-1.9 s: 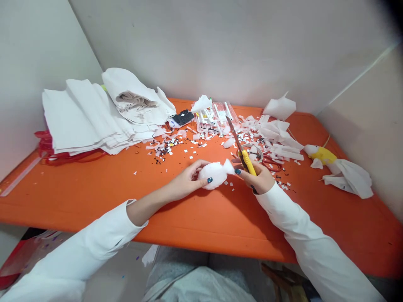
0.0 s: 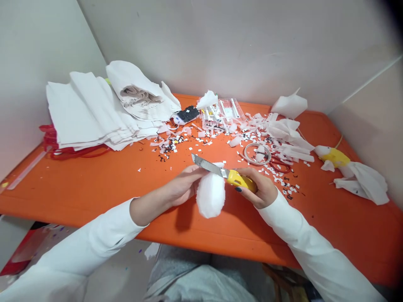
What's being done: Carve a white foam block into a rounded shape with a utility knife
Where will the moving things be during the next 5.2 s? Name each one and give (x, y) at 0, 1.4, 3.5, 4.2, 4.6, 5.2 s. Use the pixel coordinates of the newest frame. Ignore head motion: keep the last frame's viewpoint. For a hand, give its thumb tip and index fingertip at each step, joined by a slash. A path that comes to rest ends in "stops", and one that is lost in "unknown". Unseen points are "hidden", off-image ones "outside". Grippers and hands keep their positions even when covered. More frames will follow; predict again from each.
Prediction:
white foam fish shape: (211, 193) (209, 196) (211, 192) (216, 187) (215, 189) (189, 193)
yellow utility knife: (230, 175) (228, 176) (292, 138) (245, 157) (235, 171) (231, 182)
left hand: (214, 169)/(219, 169) (215, 171)/(213, 169) (222, 181)/(225, 173) (219, 176)/(217, 163) (214, 173)/(218, 166) (203, 177)/(214, 182)
right hand: (237, 186)/(234, 174) (234, 187)/(231, 174) (271, 154)/(279, 150) (245, 169)/(240, 161) (240, 183)/(236, 173) (239, 193)/(233, 179)

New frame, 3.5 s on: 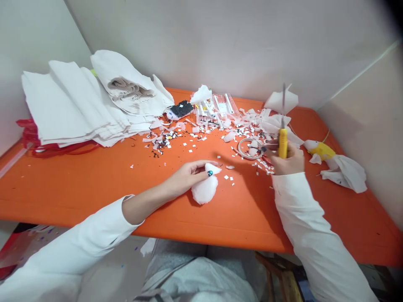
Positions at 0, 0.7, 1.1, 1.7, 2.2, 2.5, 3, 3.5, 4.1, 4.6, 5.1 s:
white foam fish shape: (205, 186) (210, 181) (209, 183) (183, 187) (182, 196) (183, 197) (196, 191) (200, 195) (204, 185) stops
yellow utility knife: (283, 133) (238, 152) (229, 165) (225, 176) (222, 181) (224, 180) (243, 155) (232, 159) (292, 131) (264, 139) (234, 158)
left hand: (216, 175)/(219, 168) (213, 170)/(211, 158) (208, 167)/(212, 161) (197, 172)/(208, 176) (197, 176)/(207, 177) (204, 183)/(207, 182) (208, 173)/(211, 173) (212, 179)/(214, 177) (217, 176)/(210, 171) (207, 171)/(214, 169) (210, 166)/(215, 163)
right hand: (263, 148)/(271, 144) (238, 163)/(234, 155) (233, 177)/(229, 167) (232, 186)/(227, 173) (232, 190)/(226, 177) (233, 190)/(226, 178) (229, 174)/(231, 163) (223, 178)/(226, 170) (276, 147)/(285, 144) (258, 154)/(261, 147) (240, 170)/(233, 161)

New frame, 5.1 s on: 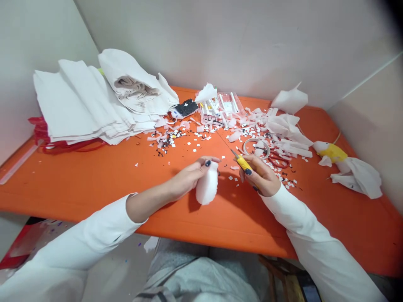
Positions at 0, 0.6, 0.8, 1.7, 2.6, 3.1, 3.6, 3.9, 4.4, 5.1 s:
white foam fish shape: (207, 184) (200, 186) (199, 186) (199, 188) (198, 190) (205, 185) (199, 183) (195, 183) (201, 190) (206, 200)
yellow utility knife: (239, 159) (229, 174) (228, 173) (227, 172) (225, 173) (231, 168) (229, 172) (231, 171) (242, 159) (232, 169)
left hand: (216, 167)/(220, 163) (211, 162)/(214, 172) (212, 163)/(213, 174) (210, 166)/(208, 172) (214, 167)/(208, 173) (214, 166)/(213, 168) (211, 167)/(213, 166) (209, 169)/(212, 164) (219, 169)/(213, 171) (227, 179)/(218, 183)
right hand: (246, 171)/(239, 162) (235, 185)/(232, 171) (234, 183)/(230, 171) (232, 182)/(229, 171) (234, 183)/(226, 175) (237, 179)/(229, 171) (233, 182)/(227, 172) (234, 181)/(228, 172) (240, 173)/(235, 163) (233, 182)/(229, 178)

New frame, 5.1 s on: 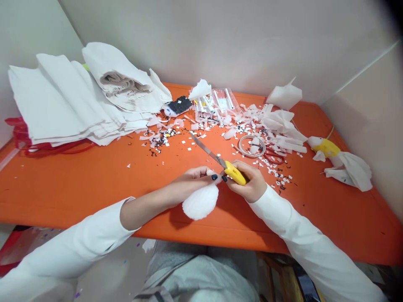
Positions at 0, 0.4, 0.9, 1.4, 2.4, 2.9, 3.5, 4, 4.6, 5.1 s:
white foam fish shape: (201, 200) (201, 199) (198, 188) (207, 175) (216, 171) (200, 158) (200, 159) stops
yellow utility knife: (227, 167) (231, 164) (268, 145) (293, 131) (236, 152) (235, 159) (224, 173) (220, 171) (226, 169) (224, 166)
left hand: (222, 178)/(214, 182) (223, 179)/(213, 183) (210, 168)/(212, 168) (211, 172)/(206, 159) (215, 176)/(210, 170) (201, 158)/(207, 161) (204, 164)/(198, 175) (206, 164)/(199, 173) (204, 161)/(202, 171) (206, 164)/(204, 171)
right hand: (228, 181)/(224, 177) (230, 181)/(226, 178) (250, 159)/(252, 155) (268, 144)/(272, 138) (230, 168)/(228, 157) (238, 169)/(232, 167) (233, 181)/(226, 170) (230, 179)/(224, 168) (232, 176)/(226, 167) (232, 175)/(224, 167)

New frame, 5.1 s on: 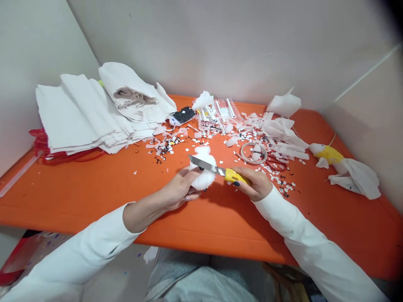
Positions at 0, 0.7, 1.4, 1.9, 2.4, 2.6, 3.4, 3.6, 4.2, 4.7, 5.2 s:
white foam fish shape: (203, 169) (204, 174) (205, 176) (203, 182) (202, 185) (202, 186) (204, 186) (202, 178) (210, 185) (207, 170) (206, 168)
yellow utility knife: (227, 174) (231, 174) (233, 175) (227, 179) (230, 181) (225, 180) (227, 178) (245, 169) (237, 161) (295, 136) (247, 159)
left hand: (210, 172)/(207, 179) (210, 172)/(207, 183) (210, 177)/(209, 188) (213, 173)/(214, 183) (210, 176)/(210, 185) (211, 183)/(211, 187) (211, 179)/(212, 187) (209, 171)/(210, 178) (217, 182)/(210, 181) (207, 174)/(216, 169) (206, 168)/(212, 168)
right hand: (235, 182)/(227, 174) (236, 182)/(230, 173) (239, 182)/(230, 175) (234, 188)/(226, 178) (237, 189)/(227, 179) (235, 189)/(225, 180) (235, 185)/(226, 177) (246, 178)/(236, 174) (228, 179)/(233, 170) (285, 152)/(290, 146) (243, 172)/(242, 163)

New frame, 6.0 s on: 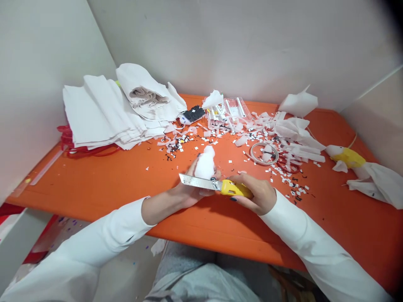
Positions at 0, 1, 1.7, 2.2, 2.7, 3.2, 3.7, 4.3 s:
yellow utility knife: (224, 187) (239, 181) (238, 180) (232, 179) (236, 176) (237, 175) (231, 173) (234, 171)
right hand: (233, 196)/(228, 182) (246, 191)/(240, 176) (244, 190)/(238, 176) (242, 189)/(236, 176) (241, 185)/(237, 173) stops

